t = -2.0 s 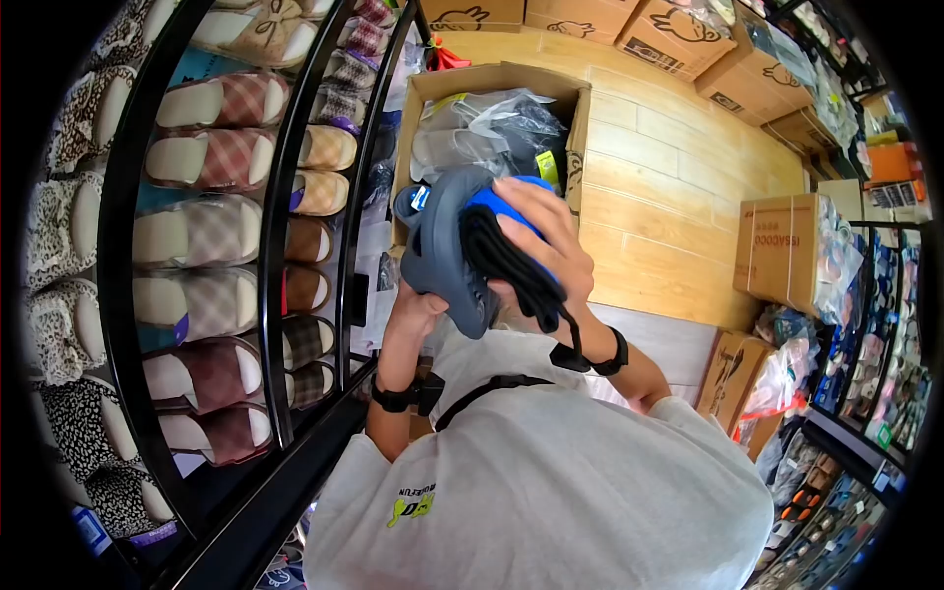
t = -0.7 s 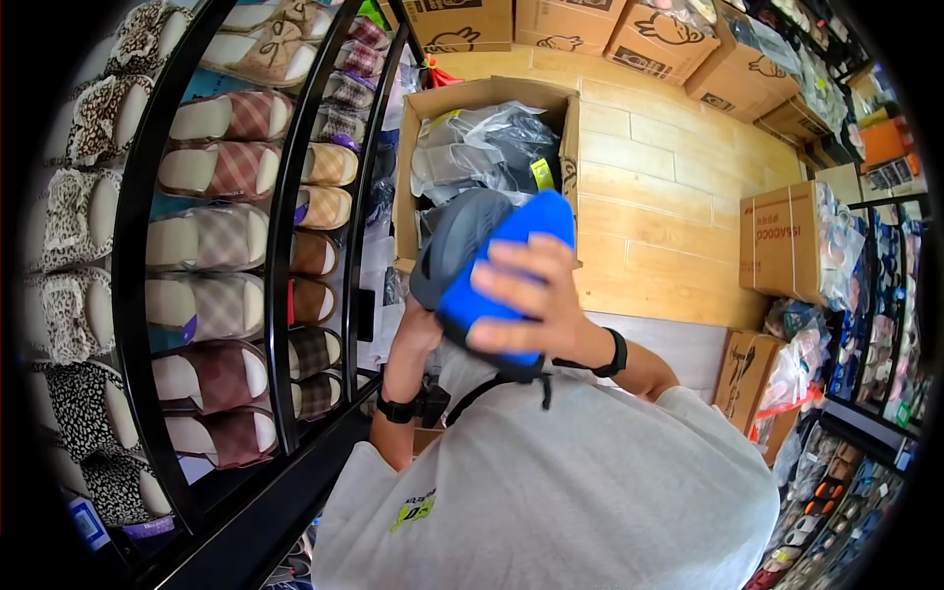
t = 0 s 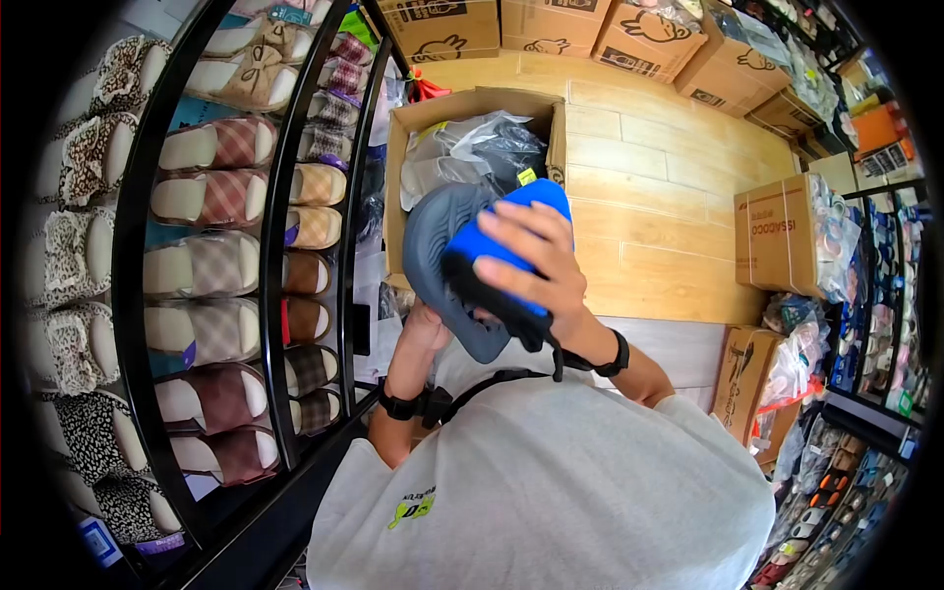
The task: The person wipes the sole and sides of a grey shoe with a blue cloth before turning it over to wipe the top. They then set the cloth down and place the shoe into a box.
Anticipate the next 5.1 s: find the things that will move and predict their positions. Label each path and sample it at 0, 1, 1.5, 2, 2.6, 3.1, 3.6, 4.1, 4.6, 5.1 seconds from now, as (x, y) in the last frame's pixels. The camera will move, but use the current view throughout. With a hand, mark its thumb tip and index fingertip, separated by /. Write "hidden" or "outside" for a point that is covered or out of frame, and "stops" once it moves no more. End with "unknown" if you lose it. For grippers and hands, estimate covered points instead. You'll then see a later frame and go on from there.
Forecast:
grey shoe: (447, 265) (506, 232) (492, 245) (461, 246) (450, 277) (450, 274) (447, 259) (459, 264) (466, 280) (448, 281)
blue cloth with black edge: (509, 257) (529, 279) (508, 299) (477, 301) (506, 281) (509, 288) (487, 313) (490, 324) (517, 307) (515, 296)
left hand: (429, 306)/(458, 247) (474, 288)/(479, 265) (455, 285)/(480, 255) (426, 285)/(456, 266) (415, 299)/(459, 264) (418, 298)/(460, 261) (426, 292)/(458, 267) (435, 296)/(465, 272) (452, 309)/(469, 274) (420, 319)/(459, 268)
right hand: (481, 298)/(469, 266) (500, 300)/(472, 293) (484, 319)/(458, 324) (464, 332)/(428, 335) (479, 314)/(459, 292) (483, 309)/(463, 288) (467, 344)/(441, 329) (471, 354)/(450, 350) (490, 342)/(487, 325) (485, 333)/(478, 313)

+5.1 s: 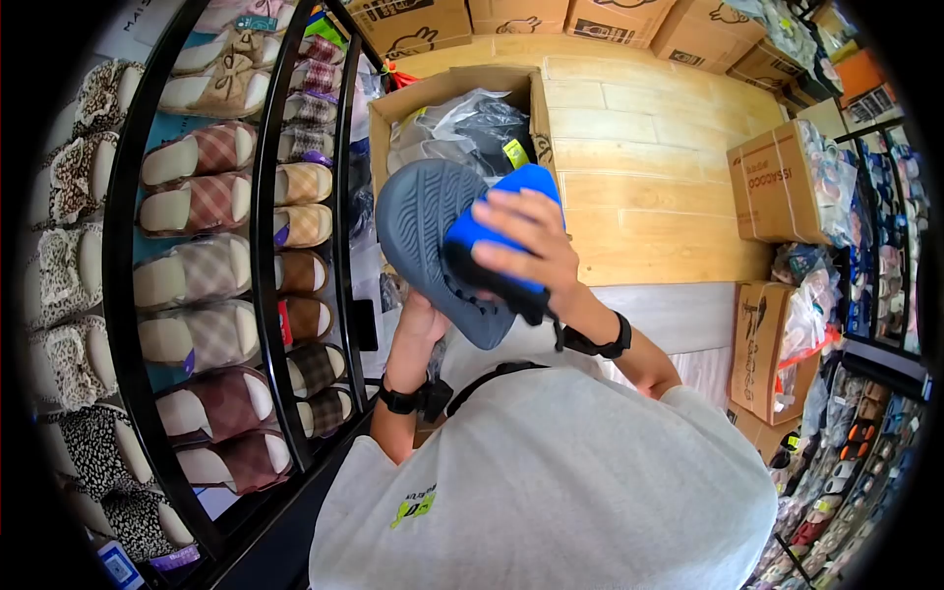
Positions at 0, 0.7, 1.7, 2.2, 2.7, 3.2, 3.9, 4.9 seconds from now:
grey shoe: (438, 248) (437, 236) (451, 208) (470, 196) (477, 195) (490, 180) hidden hidden
blue cloth with black edge: (503, 240) (481, 289) (515, 255) (556, 240) (570, 245) (547, 241) (562, 288) (585, 303)
left hand: (412, 288)/(449, 236) (412, 274)/(438, 251) (397, 245)/(454, 220) (428, 219)/(489, 212) (432, 221)/(481, 214) (438, 199)/(478, 198) unknown
right hand: (477, 287)/(465, 261) (470, 321)/(436, 322) (499, 290)/(464, 283) (536, 279)/(505, 255) (540, 281)/(523, 250) (515, 268)/(503, 224) (530, 313)/(527, 280) (561, 336)/(555, 306)

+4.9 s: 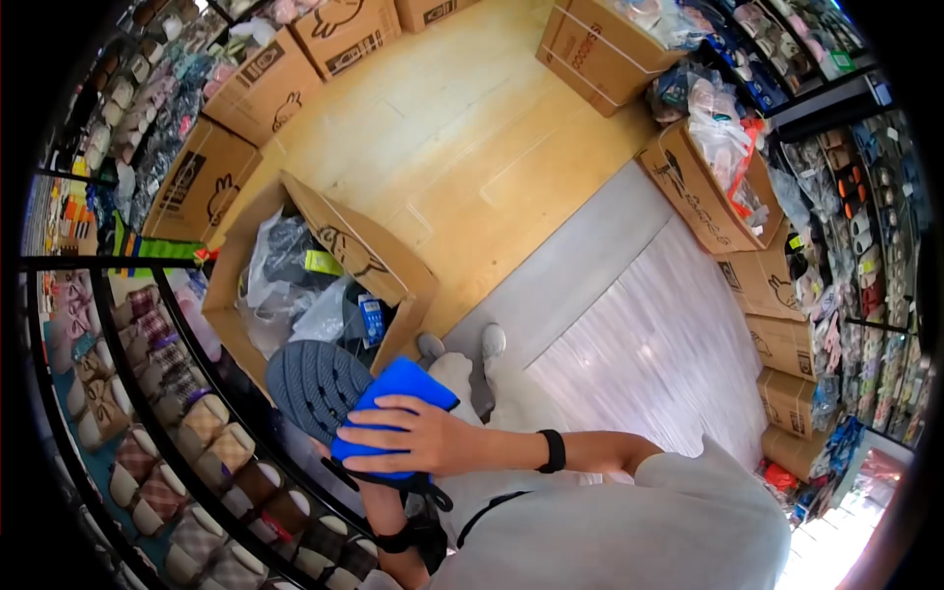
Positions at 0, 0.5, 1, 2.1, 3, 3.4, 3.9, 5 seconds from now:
grey shoe: hidden hidden hidden (284, 370) (254, 432) (261, 457) (257, 480) (286, 470)
blue cloth with black edge: (392, 422) (400, 434) (410, 426) (290, 439) (241, 465) (250, 507) (274, 540) (287, 551)
right hand: (397, 463)/(353, 462) (408, 470)/(360, 475) (411, 460)/(375, 455) (299, 463)/(257, 453) (263, 489)/(223, 484) (272, 520)/(238, 526) (293, 552)/(265, 557) (305, 559)/(288, 573)

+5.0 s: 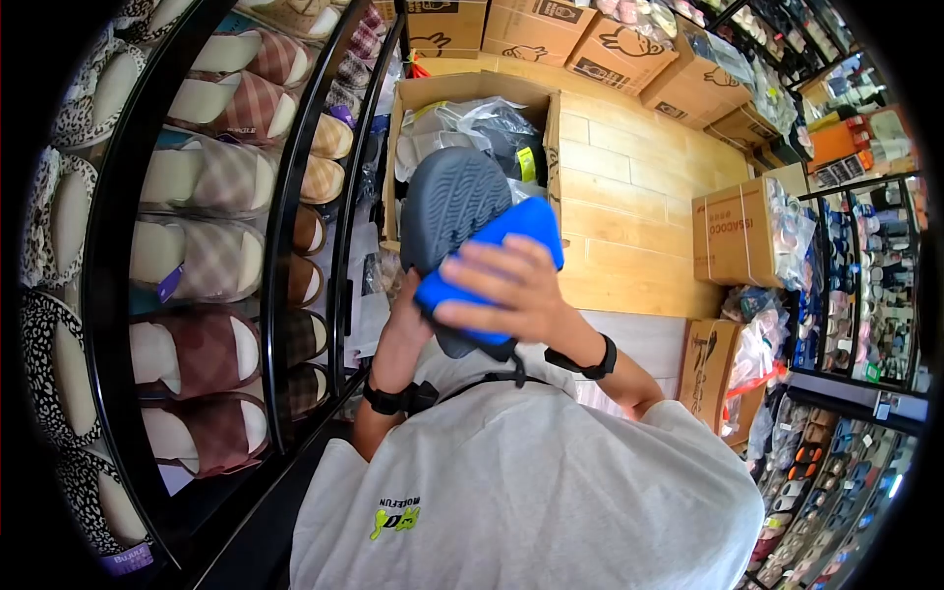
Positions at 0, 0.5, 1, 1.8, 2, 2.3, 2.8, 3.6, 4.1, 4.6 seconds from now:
grey shoe: (454, 233) (446, 244) (451, 247) (435, 246) (444, 234) (439, 241) (449, 229) (421, 232) (420, 205) (409, 212)
blue cloth with black edge: (491, 274) (507, 260) (507, 283) (481, 280) (452, 322) (481, 277) (464, 302) (477, 261) (435, 284) (430, 280)
left hand: (397, 263)/(443, 244) (385, 250)/(446, 227) (384, 258)/(445, 232) (378, 249)/(431, 230) (366, 248)/(432, 236) (379, 252)/(435, 237) (389, 245)/(447, 236) (360, 255)/(431, 224) (368, 230)/(439, 225) (364, 238)/(428, 232)
right hand: (471, 303)/(439, 297) (488, 287)/(456, 268) (482, 309)/(453, 297) (467, 309)/(424, 301) (445, 344)/(405, 348) (464, 305)/(428, 295) (451, 322)/(416, 319) (444, 288)/(433, 252) (427, 305)/(389, 290) (417, 309)/(387, 293)

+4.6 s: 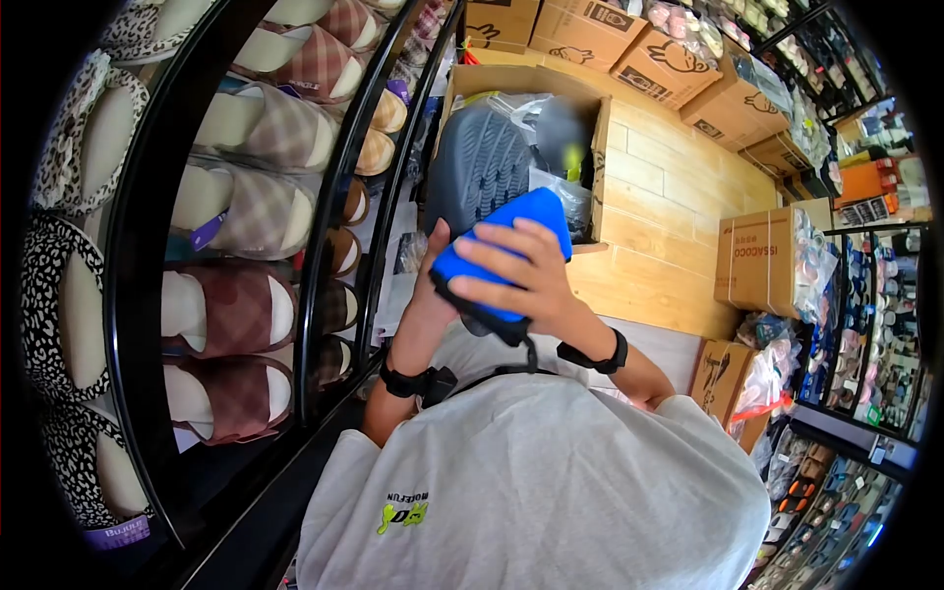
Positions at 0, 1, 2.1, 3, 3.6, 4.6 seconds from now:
grey shoe: (476, 192) (453, 229) (454, 218) (477, 234) (480, 236) (472, 243)
blue cloth with black edge: (501, 261) (508, 226) (493, 273) (526, 276) (528, 290) (521, 299)
left hand: (426, 211)/(492, 215) (414, 256)/(458, 221) (385, 240)/(444, 216) (424, 242)/(475, 218) (425, 246)/(479, 226) (410, 251)/(462, 227)
right hand: (482, 289)/(458, 268) (472, 257)/(479, 208) (486, 301)/(441, 301) (514, 297)/(478, 276) (495, 307)/(481, 281) (512, 318)/(473, 304)

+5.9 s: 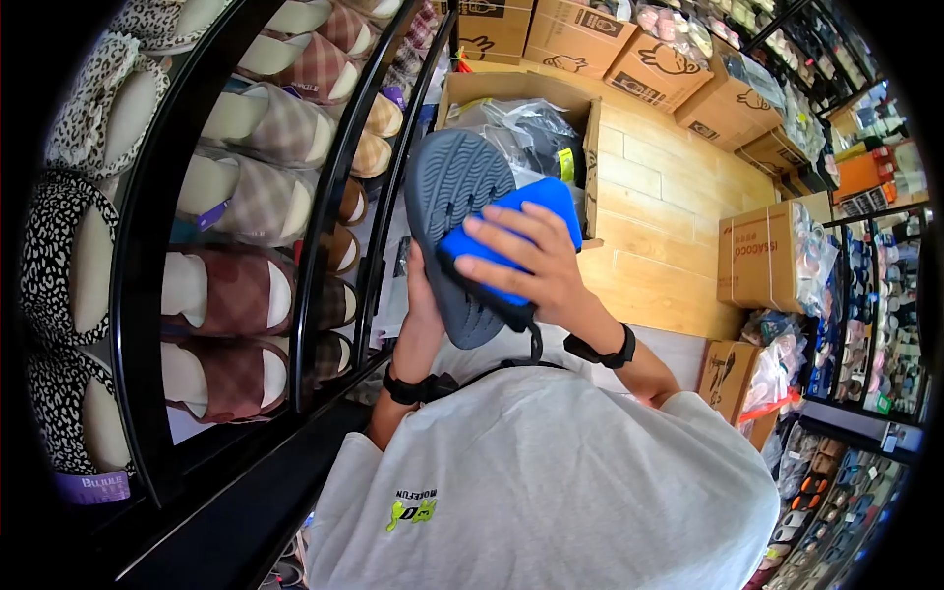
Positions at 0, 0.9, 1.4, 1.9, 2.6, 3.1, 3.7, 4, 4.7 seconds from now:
grey shoe: (457, 224) (454, 217) (450, 209) (455, 202) (442, 208) (445, 209) (454, 194) (456, 180) (519, 152)
blue cloth with black edge: (510, 248) (493, 246) (482, 251) (465, 278) (468, 253) (471, 260) (485, 253) (488, 256) (579, 182)
left hand: (394, 232)/(448, 209) (400, 226)/(453, 209) (387, 219)/(450, 199) (395, 223)/(459, 209) (379, 224)/(442, 204) (388, 221)/(451, 212) (393, 216)/(457, 198) (392, 203)/(456, 179) (464, 146)/(525, 141)
right hand: (496, 276)/(456, 262) (483, 274)/(440, 249) (472, 282)/(428, 266) (462, 310)/(415, 308) (460, 282)/(415, 274) (462, 283)/(421, 268) (476, 279)/(440, 270) (476, 283)/(444, 263) (565, 208)/(537, 177)

